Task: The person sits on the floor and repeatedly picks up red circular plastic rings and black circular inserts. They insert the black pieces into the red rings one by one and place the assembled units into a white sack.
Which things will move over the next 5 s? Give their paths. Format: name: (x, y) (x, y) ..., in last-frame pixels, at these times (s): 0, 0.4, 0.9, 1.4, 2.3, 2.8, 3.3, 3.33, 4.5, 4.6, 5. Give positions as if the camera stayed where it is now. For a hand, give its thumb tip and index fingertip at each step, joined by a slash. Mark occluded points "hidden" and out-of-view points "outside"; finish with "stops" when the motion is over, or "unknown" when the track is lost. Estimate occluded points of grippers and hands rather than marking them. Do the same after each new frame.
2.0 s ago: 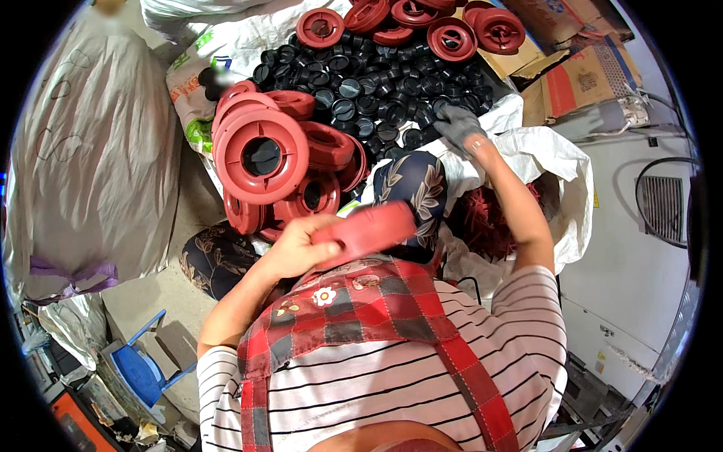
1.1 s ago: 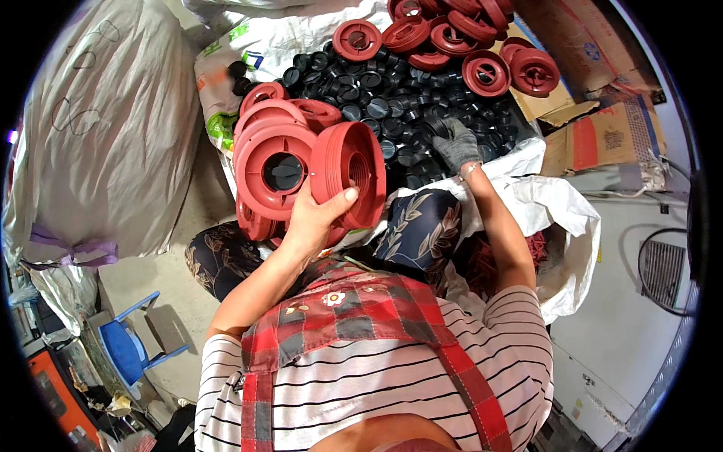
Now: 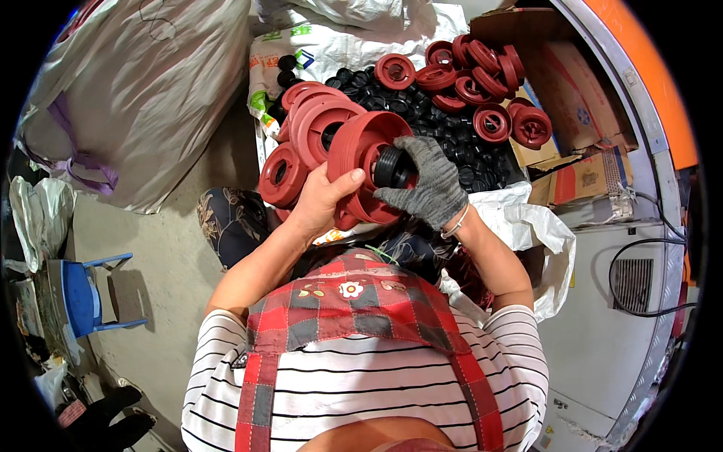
red plastic ring: (369, 165) (367, 178) (391, 184) (378, 190) (366, 155) (383, 152) outside hidden hidden hidden hidden
black threaded insert: (392, 166) (383, 180) (382, 181) (369, 185) (382, 155) hidden hidden hidden hidden hidden hidden
stack of red rings with black inserts: (324, 131) (324, 131) (324, 131) (324, 131) (324, 131) (339, 138) hidden hidden hidden hidden hidden
red ring with black insert: (281, 175) (281, 175) (281, 175) (281, 175) (281, 175) (281, 175) (281, 175) (281, 175) (267, 155) (285, 151) (342, 192)
red ring with black insert: hidden hidden hidden hidden hidden hidden (128, 269) (128, 269) (385, 161) (394, 182) (382, 206)
red ring with black insert: hidden hidden hidden hidden (332, 198) (332, 198) (332, 198) (332, 198) (332, 198) (332, 198) (349, 221)
left hand: (358, 170)/(368, 157) (361, 184)/(367, 165) (356, 238)/(374, 192) (330, 233)/(354, 190) (282, 106)/(282, 110) (325, 103)/(326, 112) unknown
right hand: (387, 189)/(398, 139) (381, 198)/(384, 151) (399, 186)/(385, 167) (390, 191)/(377, 170) (368, 167)/(392, 137) (382, 167)/(401, 148) unknown

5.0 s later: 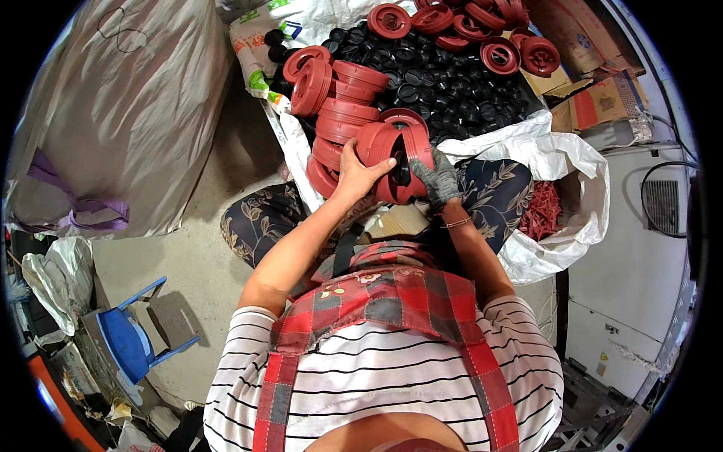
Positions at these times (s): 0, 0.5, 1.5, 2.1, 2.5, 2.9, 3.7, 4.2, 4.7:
red ring with black insert: (378, 153) (386, 42) hidden hidden hidden hidden hidden hidden hidden
red ring with black insert: (417, 158) (504, 109) hidden hidden hidden hidden hidden hidden hidden
red ring with black insert: (392, 181) (449, 87) hidden hidden hidden hidden hidden hidden hidden
stack of red rings with black inserts: (339, 138) (344, 139) (350, 141) (345, 133) (346, 139) (355, 146) hidden hidden hidden
red ring with black insert: (401, 121) (403, 130) (405, 138) (369, 84) (392, 96) (400, 115) hidden hidden hidden
red ring with black insert: (311, 87) (311, 87) (311, 87) (311, 87) (311, 87) (311, 87) (311, 87) (315, 130) (277, 58)
pair of red rings with black inserts: (358, 82) (358, 82) (358, 82) (358, 82) (358, 82) (358, 82) (358, 82) (336, 82) (359, 72)
left hand: (390, 163)/(358, 141) (417, 193)/(331, 60) (337, 177)/(319, 176) (337, 154)/(333, 157) (340, 164)/(335, 162) (341, 171)/(333, 172) unknown
right hand: (412, 162)/(420, 153) (405, 120)/(425, 89) (406, 129)/(424, 125) (387, 91)/(394, 75) (408, 113)/(415, 91) (400, 130)/(414, 115) unknown

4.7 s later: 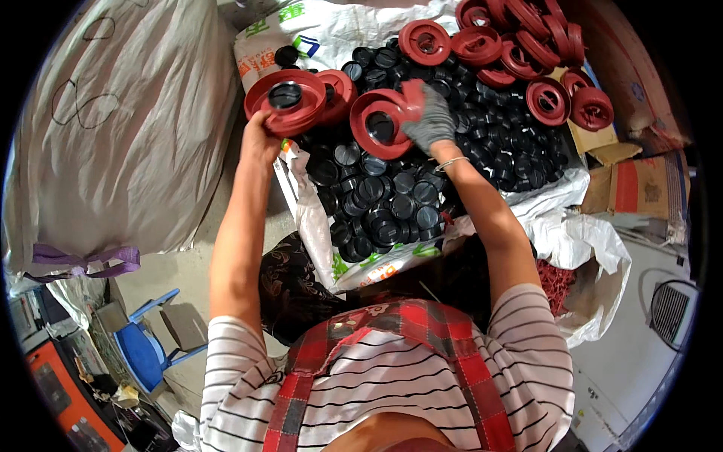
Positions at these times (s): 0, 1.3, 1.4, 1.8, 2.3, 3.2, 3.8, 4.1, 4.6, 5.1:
red ring with black insert: (285, 102) (316, 79) (317, 65) outside hidden hidden hidden hidden hidden hidden
red ring with black insert: (333, 95) (347, 87) (342, 88) outside hidden hidden hidden hidden hidden hidden
pair of red rings with black inserts: (384, 122) (398, 196) (404, 187) (448, 164) (465, 189) hidden hidden hidden hidden hidden
pair of red plastic rings: hidden hidden hidden hidden hidden (530, 56) (530, 56) (527, 47) (441, 174) (417, 209)
red plastic ring: hidden hidden hidden hidden hidden hidden hidden hidden (517, 6) (501, 10)
red plastic ring: hidden hidden hidden hidden hidden hidden hidden hidden (524, 27) (517, 56)
left hand: (268, 110)/(274, 103) (297, 88)/(313, 90) (300, 73)/(312, 72) (257, 2)/outside (132, 197)/(87, 130) (322, 294)/(311, 260) (381, 230)/(376, 199) (375, 224)/(367, 197) (383, 226)/(377, 196) (383, 224)/(374, 196)
right hand: (402, 126)/(419, 88) (436, 198)/(444, 176) (443, 192)/(447, 171) (478, 179)/(481, 156) (498, 194)/(497, 188) (325, 205)/(330, 179) (523, 72)/(541, 56) (523, 58)/(539, 44) (476, 155)/(471, 142) (481, 22)/(498, 6)

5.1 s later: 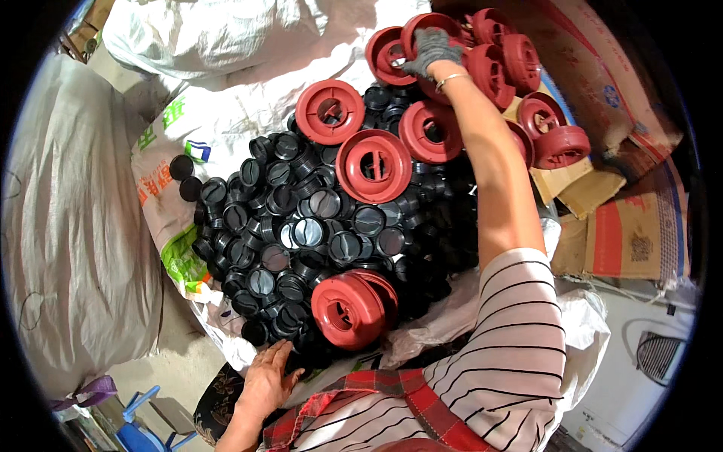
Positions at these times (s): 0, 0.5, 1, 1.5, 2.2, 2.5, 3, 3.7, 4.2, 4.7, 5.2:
red plastic ring: (430, 40) (396, 95) (323, 280) (323, 280) (323, 280) (323, 280) (323, 280) (323, 280) (264, 275) (264, 271) (250, 305)
red plastic ring: hidden hidden (346, 364) (346, 364) (300, 366) (272, 343) (273, 349) (284, 368) (284, 358) stops
red plastic ring: hidden hidden hidden hidden hidden hidden hidden hidden hidden (356, 345) (368, 394)
red plastic ring: hidden hidden hidden hidden hidden hidden hidden (420, 216) (439, 291) (417, 284) (417, 284)
red plastic ring: (374, 166) (374, 166) (374, 166) (380, 194) (342, 204) (342, 204) (342, 204) hidden hidden hidden hidden
red plastic ring: (520, 145) (520, 145) (520, 145) (459, 192) (470, 194) (470, 194) (470, 194) hidden hidden hidden hidden
red plastic ring: (456, 111) (449, 145) (398, 293) (398, 293) (398, 293) (398, 293) (398, 293) hidden hidden hidden hidden
red plastic ring: (489, 76) (465, 86) (452, 288) (452, 288) (452, 288) (452, 288) hidden hidden hidden hidden hidden
left hand: (302, 372)/(288, 344) (299, 374)/(287, 345) (298, 376)/(286, 348) (305, 373)/(294, 345) (279, 373)/(284, 340) (293, 373)/(270, 344) (292, 375)/(274, 344) (280, 372)/(271, 338) (275, 337)/(261, 304) (278, 314)/(263, 287) (258, 339)/(247, 311)
right hand: (407, 60)/(428, 30) (389, 124)/(406, 81) (424, 217)/(423, 206) (429, 216)/(434, 195) (315, 379)/(297, 363) (352, 183)/(364, 156) (335, 105)/(365, 66) (368, 254)/(393, 225) (380, 330)/(407, 295) (367, 347)/(385, 324) (331, 380)/(342, 357)

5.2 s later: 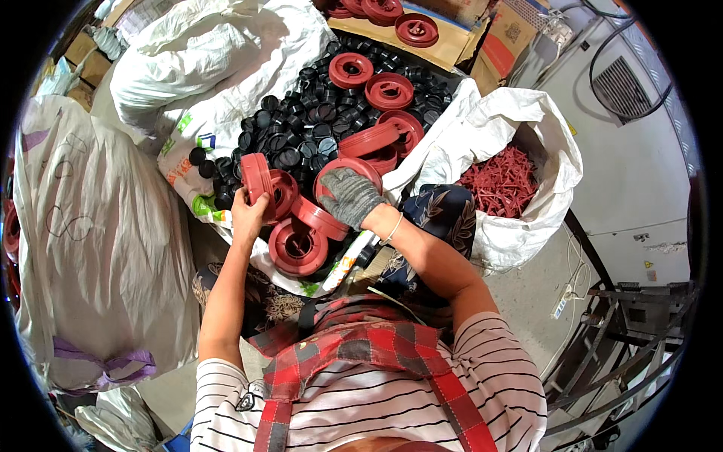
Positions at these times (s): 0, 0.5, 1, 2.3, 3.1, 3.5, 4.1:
red plastic ring: (256, 184) (302, 211) (316, 267) (284, 158) stops
red plastic ring: (281, 194) (281, 194) (281, 194) (261, 200) (295, 220) (310, 257) (232, 200)
left hand: (264, 195)/(254, 187) (281, 215)/(292, 205) (289, 251)/(290, 214) (280, 216)/(259, 191) (259, 211)/(265, 198) (291, 244)/(304, 235) (208, 211)/(223, 209)
right hand: (322, 200)/(324, 180) (315, 213)/(313, 208) (334, 250)/(322, 242) (326, 196)/(320, 187) (334, 210)/(320, 179) (327, 256)/(312, 242) (362, 182)/(357, 175)

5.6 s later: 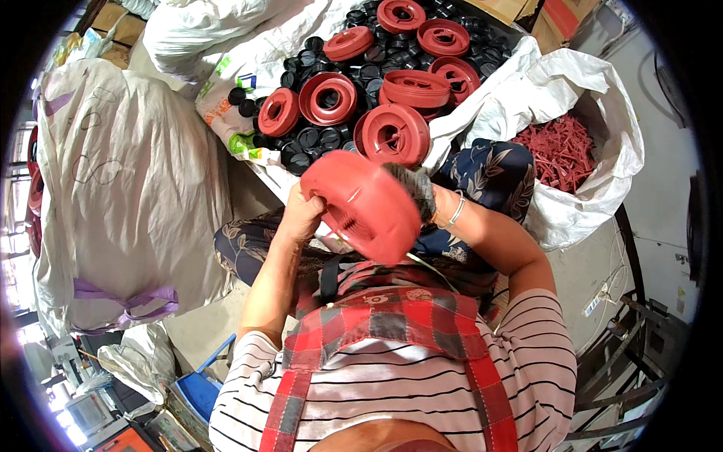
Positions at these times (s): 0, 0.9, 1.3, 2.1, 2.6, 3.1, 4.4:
red plastic ring: hidden (347, 189) (331, 238) (304, 159) (281, 172) (281, 172) hidden
red plastic ring: (360, 208) (259, 121) stops
red plastic ring: (394, 137) (394, 137) (394, 137) (395, 145) (364, 230) (325, 201) hidden
red plastic ring: (416, 87) (416, 87) (416, 87) (416, 87) (416, 87) (416, 87) (314, 194)
left hand: (319, 197)/(330, 171) (330, 186)/(323, 184) (318, 223)/(331, 178) (334, 165)/(324, 151) (315, 207)/(342, 178) (302, 188)/(284, 155) (282, 194)/(279, 170)
right hand: (371, 194)/(352, 188) (457, 122)/(456, 115) (371, 224)/(353, 214) (408, 143)/(423, 118) (381, 211)/(364, 199) (410, 141)/(405, 133) (486, 161)/(485, 139)

